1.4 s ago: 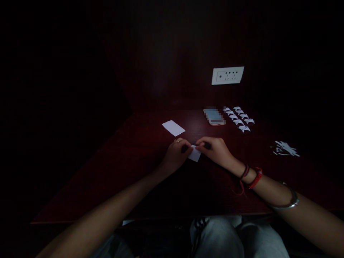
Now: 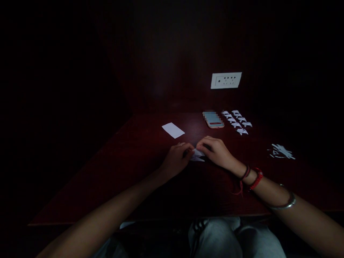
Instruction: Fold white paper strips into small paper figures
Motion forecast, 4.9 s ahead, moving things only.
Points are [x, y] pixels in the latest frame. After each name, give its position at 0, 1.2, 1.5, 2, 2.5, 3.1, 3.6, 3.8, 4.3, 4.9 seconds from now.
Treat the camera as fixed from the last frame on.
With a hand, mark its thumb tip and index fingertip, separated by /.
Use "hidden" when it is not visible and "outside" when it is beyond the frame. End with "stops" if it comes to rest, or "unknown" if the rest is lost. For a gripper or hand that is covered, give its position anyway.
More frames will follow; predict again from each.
left hand: [194, 151]/[196, 154] [192, 158]/[194, 149] [193, 159]/[195, 158] [180, 162]/[198, 162] [187, 161]/[199, 157] [189, 161]/[200, 158] [186, 160]/[199, 158] [182, 159]/[198, 159] stops
right hand: [198, 147]/[198, 151] [200, 156]/[196, 144] [201, 156]/[196, 156] [202, 159]/[197, 160] [200, 150]/[200, 153] [200, 150]/[201, 152] [201, 150]/[199, 147] [205, 155]/[197, 158] [207, 158]/[197, 161] [214, 149]/[201, 150]

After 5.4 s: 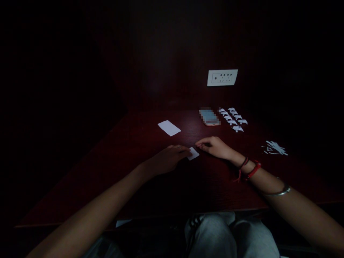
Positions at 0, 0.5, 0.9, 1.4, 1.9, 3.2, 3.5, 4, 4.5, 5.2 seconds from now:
left hand: [178, 158]/[194, 155] [179, 160]/[198, 157] [178, 162]/[199, 159] [179, 162]/[200, 159] [178, 162]/[198, 158] stops
right hand: [201, 147]/[195, 146] [199, 151]/[195, 146] [200, 151]/[196, 146] [198, 152]/[194, 145] [199, 152]/[197, 150] [202, 155]/[199, 160] [203, 155]/[195, 157] [209, 153]/[203, 156] [202, 151]/[196, 152] [197, 150]/[199, 151]

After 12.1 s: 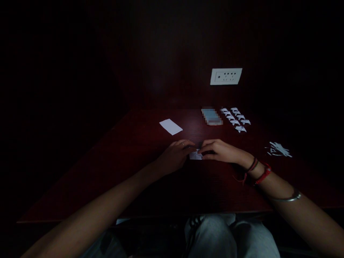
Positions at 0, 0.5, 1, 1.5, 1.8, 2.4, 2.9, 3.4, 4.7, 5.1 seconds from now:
left hand: [186, 155]/[198, 152] [187, 161]/[198, 157] [187, 161]/[199, 157] [186, 161]/[202, 157] [187, 162]/[202, 157] [187, 161]/[201, 157] [188, 162]/[201, 158] [190, 163]/[203, 157] [188, 164]/[201, 158] [187, 162]/[200, 156]

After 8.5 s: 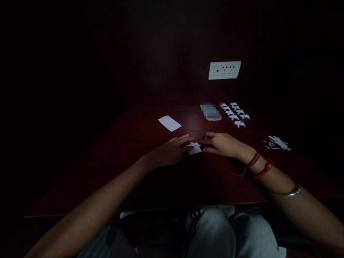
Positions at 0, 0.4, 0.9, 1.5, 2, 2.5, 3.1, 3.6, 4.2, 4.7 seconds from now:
right hand: [205, 150]/[200, 144] [199, 155]/[195, 153] [200, 150]/[197, 152] [198, 149]/[199, 152] [199, 150]/[197, 151] [200, 152]/[197, 155] [201, 153]/[199, 155] [201, 154]/[200, 157] [203, 155]/[198, 158] [206, 155]/[201, 159]

